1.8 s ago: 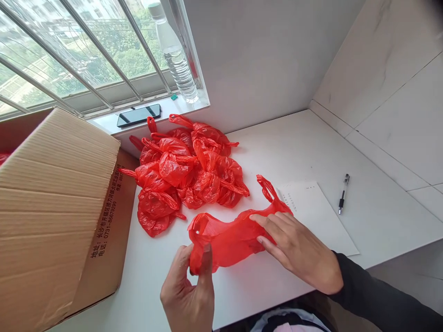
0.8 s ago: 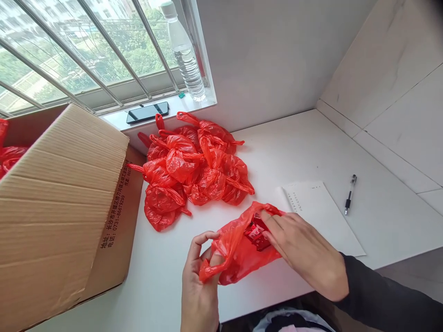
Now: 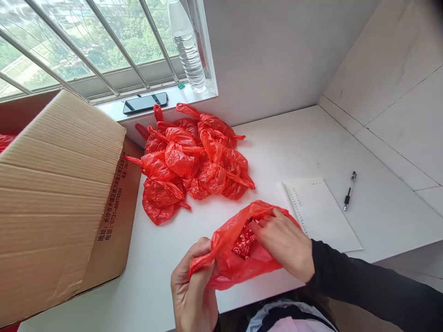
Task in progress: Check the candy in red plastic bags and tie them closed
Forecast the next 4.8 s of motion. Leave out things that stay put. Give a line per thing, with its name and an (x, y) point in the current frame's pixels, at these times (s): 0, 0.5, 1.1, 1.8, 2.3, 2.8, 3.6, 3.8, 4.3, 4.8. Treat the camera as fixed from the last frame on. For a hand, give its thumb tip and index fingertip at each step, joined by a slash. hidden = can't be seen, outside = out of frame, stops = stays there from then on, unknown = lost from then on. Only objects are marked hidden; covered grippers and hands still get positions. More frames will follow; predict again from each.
red plastic bag of candy: (242, 247) (247, 243) (251, 236) (273, 245) (270, 263) (257, 245) (258, 258) (258, 256) (258, 249) (251, 247)
left hand: (209, 256)/(210, 251) (219, 242)/(220, 249) (204, 253)/(204, 247) (291, 258)/(253, 221) (264, 236)/(269, 240) (256, 236)/(261, 242) (242, 242)/(251, 242) (241, 244)/(252, 244) (233, 245)/(242, 226) (214, 247)/(220, 234)
right hand: (266, 231)/(260, 238) (271, 222)/(273, 234) (280, 194)/(282, 168) (297, 280)/(275, 274) (273, 239)/(253, 221) (277, 259)/(276, 269) (255, 232)/(241, 231) (256, 228)/(255, 237) (267, 215)/(265, 226) (278, 212)/(276, 224)

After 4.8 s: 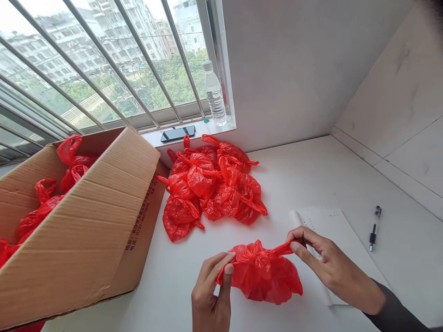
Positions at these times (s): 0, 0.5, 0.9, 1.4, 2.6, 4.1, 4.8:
red plastic bag of candy: (264, 274) (255, 265) (252, 263) (253, 261) (250, 256) (220, 184) (225, 185)
left hand: (229, 268)/(235, 255) (218, 263)/(223, 266) (213, 252)/(217, 264) (239, 256)/(231, 241) (243, 253)/(238, 239) (227, 181)/(221, 172) (179, 295)/(182, 281)
right hand: (292, 240)/(291, 253) (301, 241)/(300, 252) (300, 244)/(299, 254) (259, 254)/(251, 232) (258, 259)/(253, 235) (266, 264)/(263, 243) (278, 276)/(267, 256)

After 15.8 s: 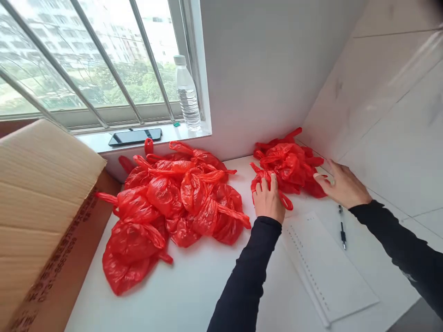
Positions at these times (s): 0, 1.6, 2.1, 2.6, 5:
red plastic bag of candy: (267, 187) (267, 196) stops
left hand: (278, 197)/(275, 176) (209, 265)/(213, 254) (201, 267)/(213, 256) (203, 263)/(211, 253) (205, 266)/(213, 242)

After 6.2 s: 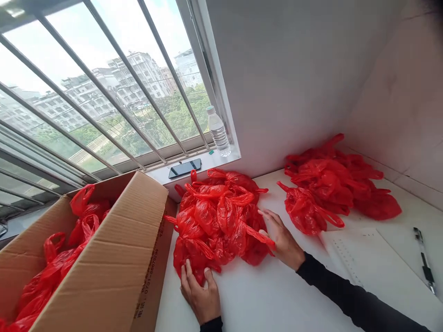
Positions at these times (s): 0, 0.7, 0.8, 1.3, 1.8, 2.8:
red plastic bag of candy: (306, 211) (301, 212) (301, 217) (284, 272) (290, 280) (298, 292)
left hand: (205, 266)/(187, 259) (205, 285)/(208, 280) (202, 289)/(209, 305) (267, 295)/(269, 288) (282, 279)/(284, 280) (266, 253)/(264, 241)
right hand: (263, 230)/(259, 211) (310, 214)/(310, 205) (312, 218)/(311, 211) (301, 291)/(293, 279) (303, 273)/(296, 272) (314, 286)/(311, 288)

